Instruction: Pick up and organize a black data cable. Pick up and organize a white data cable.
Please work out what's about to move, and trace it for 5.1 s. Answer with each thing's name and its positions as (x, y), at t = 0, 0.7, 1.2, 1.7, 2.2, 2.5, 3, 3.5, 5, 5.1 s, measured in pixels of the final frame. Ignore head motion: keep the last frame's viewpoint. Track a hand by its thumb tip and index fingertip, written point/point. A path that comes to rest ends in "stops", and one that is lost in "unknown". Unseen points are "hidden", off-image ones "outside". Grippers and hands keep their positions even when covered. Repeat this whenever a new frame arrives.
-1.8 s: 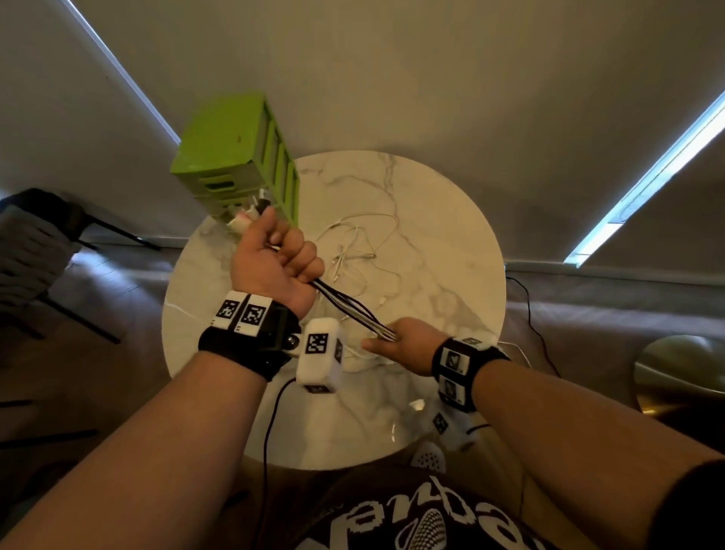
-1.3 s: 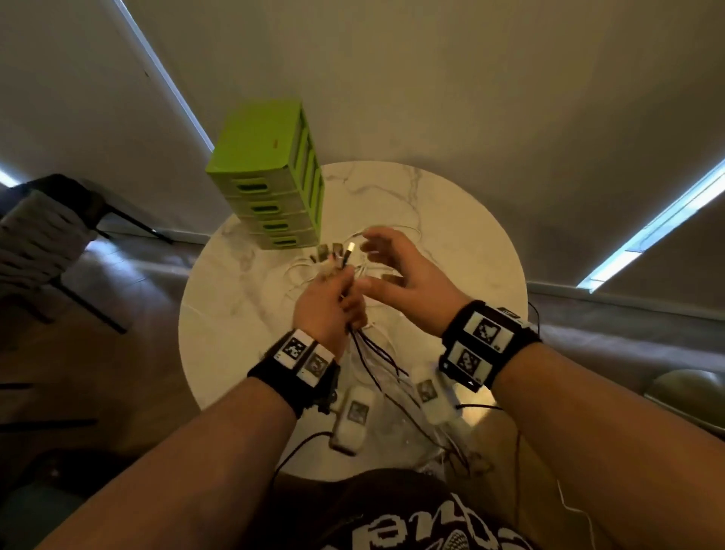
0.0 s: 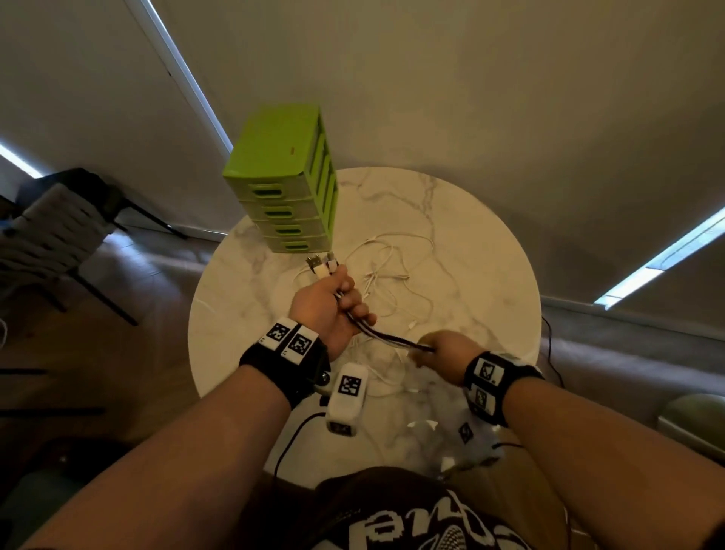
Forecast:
bundle of black and white cables: (374, 332) (321, 315) (269, 331) (248, 370) (253, 358) (264, 342) (267, 340) (277, 332) (253, 328) (253, 326)
white data cable: hidden (352, 300) (352, 300) (352, 300) (352, 300) (346, 324) (368, 242) (333, 241) (338, 237) (353, 228)
left hand: (343, 267)/(345, 288) (254, 271)/(254, 276) (192, 272)/(184, 271) (220, 297)/(214, 298) (225, 288)/(222, 289) (232, 272)/(227, 275) (241, 264)/(235, 265) (246, 258)/(243, 258) (197, 219)/(200, 236) (214, 214)/(223, 227)
right hand: (413, 355)/(418, 366) (400, 360)/(426, 388) (360, 386)/(390, 400) (301, 337)/(294, 335) (330, 329)/(328, 324) (309, 317)/(306, 306) (315, 198)/(310, 200) (266, 220)/(264, 221) (334, 178)/(339, 189) (307, 191)/(313, 200)

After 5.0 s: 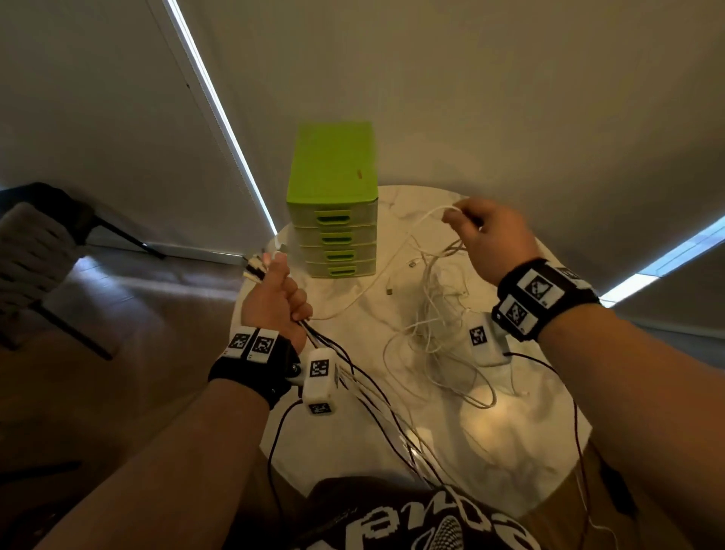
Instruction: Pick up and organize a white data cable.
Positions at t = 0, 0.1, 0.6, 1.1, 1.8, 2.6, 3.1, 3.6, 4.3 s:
bundle of black and white cables: (353, 372) (358, 371) (366, 356) (372, 356) (370, 356) (383, 365) (397, 367) (388, 371) (370, 360)
white data cable: (391, 261) (409, 251) (400, 279) (392, 236) (382, 270) (387, 269) (383, 274) (381, 292) (371, 293)
left hand: (280, 254)/(286, 273) (305, 248)/(312, 263) (385, 275)/(376, 285) (321, 250)/(324, 257) (286, 250)/(290, 257) (320, 255)/(321, 259) (307, 266)/(312, 269) (269, 282)/(278, 290) (273, 254)/(278, 256)
right hand: (448, 209)/(444, 220) (423, 224)/(420, 232) (405, 278)/(402, 279) (453, 273)/(457, 280) (477, 299)/(477, 280) (427, 309)/(426, 284) (462, 290)/(457, 296) (553, 310)/(557, 306) (425, 320)/(426, 326)

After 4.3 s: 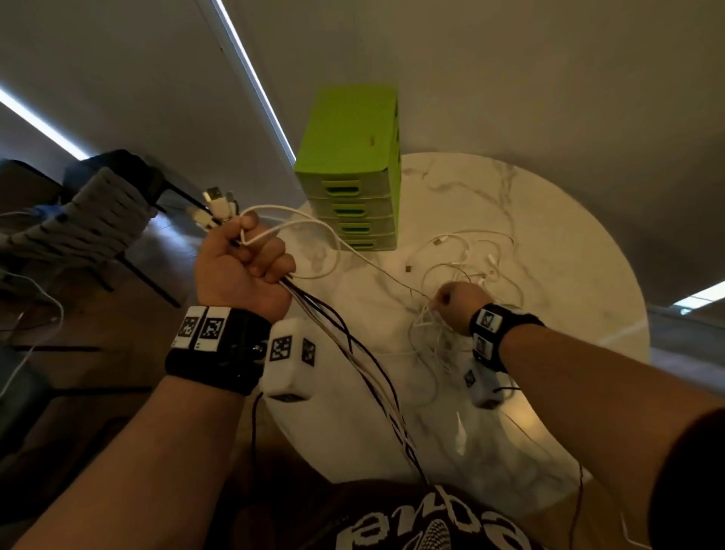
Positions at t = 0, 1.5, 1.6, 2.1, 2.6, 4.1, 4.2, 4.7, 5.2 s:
bundle of black and white cables: (343, 340) (323, 336) (336, 343) (422, 394) (496, 448) (575, 414) (567, 406) (590, 421) (522, 363)
white data cable: (379, 269) (386, 239) (397, 268) (487, 394) (545, 483) hidden hidden hidden hidden
left hand: (249, 225)/(253, 227) (246, 225)/(244, 232) (269, 226)/(263, 235) (466, 318)/(455, 336) (530, 361)/(526, 383) (585, 314)/(583, 333) (580, 310)/(580, 336) (602, 329)/(596, 353) (418, 251)/(430, 298)
right hand: (436, 302)/(438, 308) (536, 236)/(526, 227) (541, 261)/(525, 262) (558, 386)/(555, 336) (615, 470)/(603, 474) (568, 491)/(553, 484) (599, 483)/(582, 466) (633, 475)/(634, 494) (604, 436)/(615, 454)

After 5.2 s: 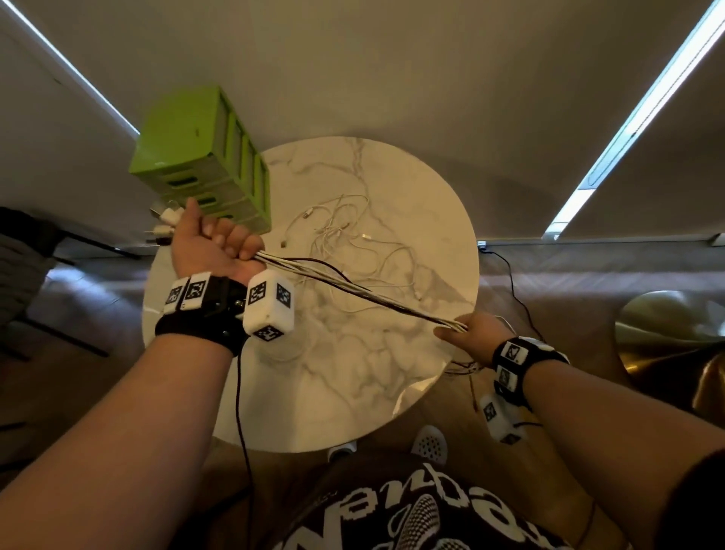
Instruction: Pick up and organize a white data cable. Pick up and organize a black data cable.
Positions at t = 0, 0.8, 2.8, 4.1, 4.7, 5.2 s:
bundle of black and white cables: (334, 280) (315, 281) (272, 268) (283, 274) (269, 292) (272, 292)
left hand: (199, 201)/(209, 234) (216, 193)/(216, 234) (248, 214)/(266, 224) (206, 227)/(191, 242) (202, 247)/(197, 253) (208, 243)/(212, 246)
right hand: (435, 328)/(452, 342) (386, 329)/(390, 268) (268, 286)/(277, 264) (357, 305)/(391, 308) (342, 201)/(354, 201) (359, 213)/(366, 209)

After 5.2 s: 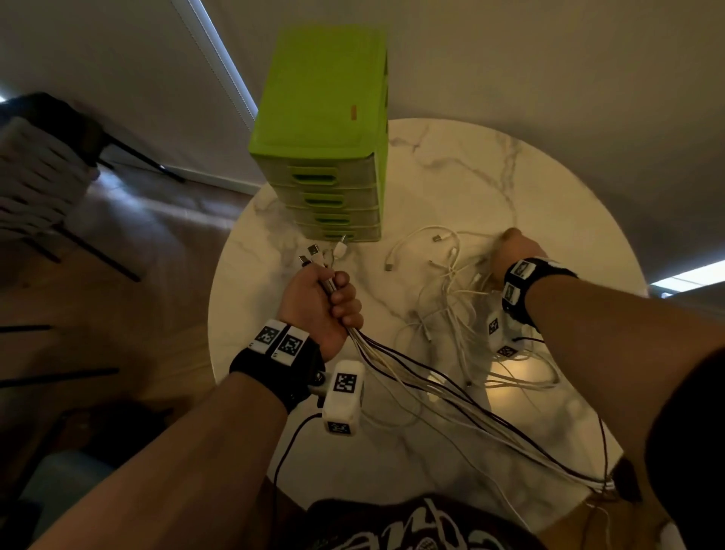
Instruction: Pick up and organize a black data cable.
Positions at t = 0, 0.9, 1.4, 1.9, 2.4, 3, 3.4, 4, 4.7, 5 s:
bundle of black and white cables: (413, 376) (425, 424) (475, 430) (514, 457) (503, 441) (397, 410) (444, 442) (392, 413) (512, 450) (588, 482)
white data cable: (470, 234) (529, 222) (458, 341) (525, 395) (550, 394) (463, 366) (472, 357) (423, 254) (567, 421) hidden
left hand: (335, 277)/(339, 284) (380, 304)/(388, 315) (430, 306)/(454, 311) (504, 339)/(523, 343) (494, 339)/(512, 360) (293, 270)/(294, 294) (478, 304)/(460, 331) (274, 264)/(290, 298) (501, 289)/(520, 315) (624, 326)/(596, 365)
right hand: (504, 252)/(509, 246) (545, 223)/(541, 232) (478, 365)/(487, 371) (524, 327)/(511, 280) (501, 325)/(496, 311) (534, 380)/(536, 399) (496, 319)/(494, 348) (583, 301)/(560, 302) (670, 432)/(662, 408) (567, 450)/(546, 399)

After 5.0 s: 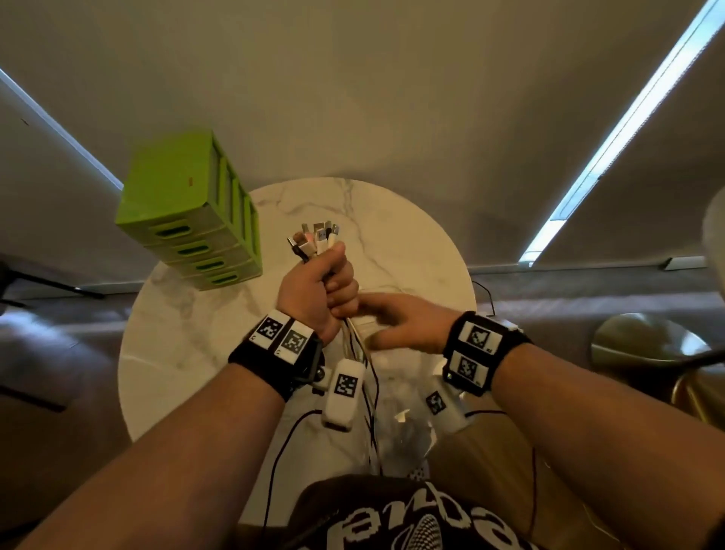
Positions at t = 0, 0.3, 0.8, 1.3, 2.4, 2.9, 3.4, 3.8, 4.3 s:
bundle of black and white cables: (360, 349) (361, 317) (357, 315) (332, 314) (363, 349) (373, 362) (371, 337) (343, 309) (318, 337)
left hand: (342, 245)/(331, 271) (318, 225)/(307, 257) (267, 232)/(272, 271) (189, 238)/(202, 273) (334, 263)/(329, 252) (325, 298)/(304, 291) (349, 269)/(348, 268) (299, 252)/(309, 280) (241, 311)/(224, 318)
right hand: (365, 346)/(344, 317) (366, 348)/(388, 360) (414, 345)/(439, 364) (436, 350)/(452, 362) (298, 272)/(292, 203) (315, 267)/(283, 245) (324, 257)/(308, 213) (367, 337)/(382, 355) (383, 330)/(395, 343)

